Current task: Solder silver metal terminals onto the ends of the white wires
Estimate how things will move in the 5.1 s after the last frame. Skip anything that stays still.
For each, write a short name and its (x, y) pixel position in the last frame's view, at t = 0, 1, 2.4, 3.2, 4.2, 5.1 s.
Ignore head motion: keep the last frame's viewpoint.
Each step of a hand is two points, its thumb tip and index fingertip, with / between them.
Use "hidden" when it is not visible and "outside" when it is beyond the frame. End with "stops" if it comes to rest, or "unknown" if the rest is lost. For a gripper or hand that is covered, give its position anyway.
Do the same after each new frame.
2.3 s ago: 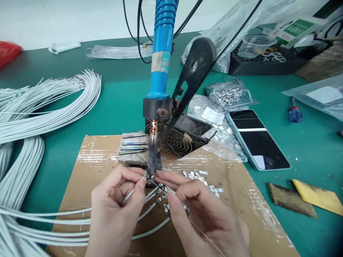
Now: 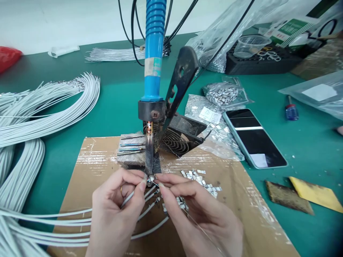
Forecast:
thin silver solder wire: (192, 218) (195, 224) (208, 231) outside outside (214, 256)
white wire with terminal: (128, 199) (127, 199) (131, 212) (125, 223) hidden hidden
left hand: (143, 181)/(144, 189) (142, 182)/(143, 188) (149, 192)/(149, 200) (126, 216)/(125, 216) (160, 217)/(154, 214) (154, 216)/(148, 230)
right hand: (161, 187)/(164, 199) (161, 185)/(162, 199) (174, 186)/(177, 195) (185, 219)/(183, 217) (173, 222)/(169, 229) (166, 218)/(159, 217)

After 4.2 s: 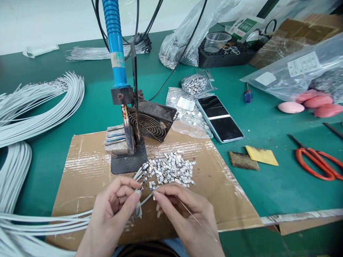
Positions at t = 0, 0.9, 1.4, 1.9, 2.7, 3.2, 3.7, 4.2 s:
thin silver solder wire: (190, 213) (184, 206) (176, 211) (175, 206) (169, 212) (172, 214) (179, 209) (181, 216)
white wire with terminal: (144, 201) (141, 203) (133, 205) (130, 204) (126, 209) (125, 211) (124, 211) (123, 215)
left hand: (143, 187)/(140, 189) (138, 186)/(136, 202) (142, 190)/(139, 205) (147, 196)/(136, 208) (141, 190)/(136, 208) (144, 190)/(137, 200) (148, 192)/(136, 203) (150, 197)/(137, 210)
right hand: (156, 191)/(153, 197) (149, 188)/(144, 189) (141, 193)/(137, 192) (143, 193)/(137, 196) (141, 196)/(134, 205) (141, 195)/(134, 195) (146, 192)/(138, 192) (145, 200)/(136, 203)

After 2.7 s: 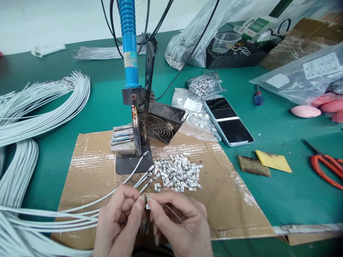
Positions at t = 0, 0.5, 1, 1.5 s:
thin silver solder wire: (177, 216) (181, 219) (188, 214) (190, 221)
left hand: (149, 192)/(142, 210) (152, 192)/(143, 202) (156, 194)/(142, 205) (158, 200)/(144, 212)
right hand: (147, 198)/(141, 207) (147, 198)/(141, 197) (153, 194)/(145, 194) (152, 202)/(143, 205)

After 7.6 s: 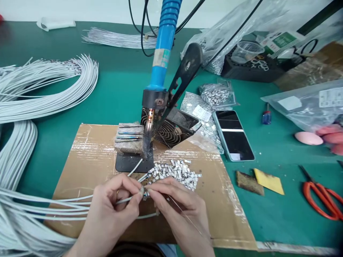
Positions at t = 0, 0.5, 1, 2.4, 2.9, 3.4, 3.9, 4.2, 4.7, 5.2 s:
thin silver solder wire: (183, 213) (171, 191) (174, 205) (175, 196) stops
white wire with terminal: (124, 201) (124, 194) (123, 185) (122, 172) stops
left hand: (146, 197)/(139, 203) (146, 189)/(138, 195) (144, 177)/(137, 184) (141, 163)/(137, 167) (144, 163)/(139, 167) (142, 163)/(138, 166) (142, 163)/(138, 167) (140, 162)/(137, 166) (141, 163)/(138, 168) (142, 165)/(139, 167)
right hand: (149, 189)/(144, 188) (175, 183)/(160, 172) (158, 183)/(160, 198) (155, 170)/(157, 184) (157, 168)/(159, 184) (155, 170)/(157, 184) (155, 169)/(157, 182) stops

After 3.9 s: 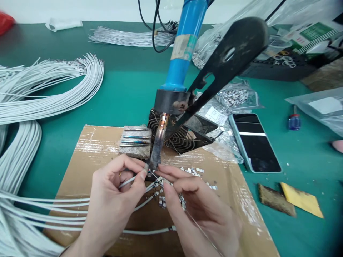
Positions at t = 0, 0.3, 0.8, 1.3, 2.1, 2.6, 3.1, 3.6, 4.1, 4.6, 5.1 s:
right hand: (165, 181)/(168, 199) (165, 181)/(167, 198) (164, 180)/(167, 197) (164, 181)/(166, 196) (162, 181)/(165, 194) (162, 182)/(163, 192) (161, 181)/(163, 190) (162, 180)/(162, 190) (160, 181)/(160, 192) (161, 181)/(160, 190) (160, 181)/(161, 193)

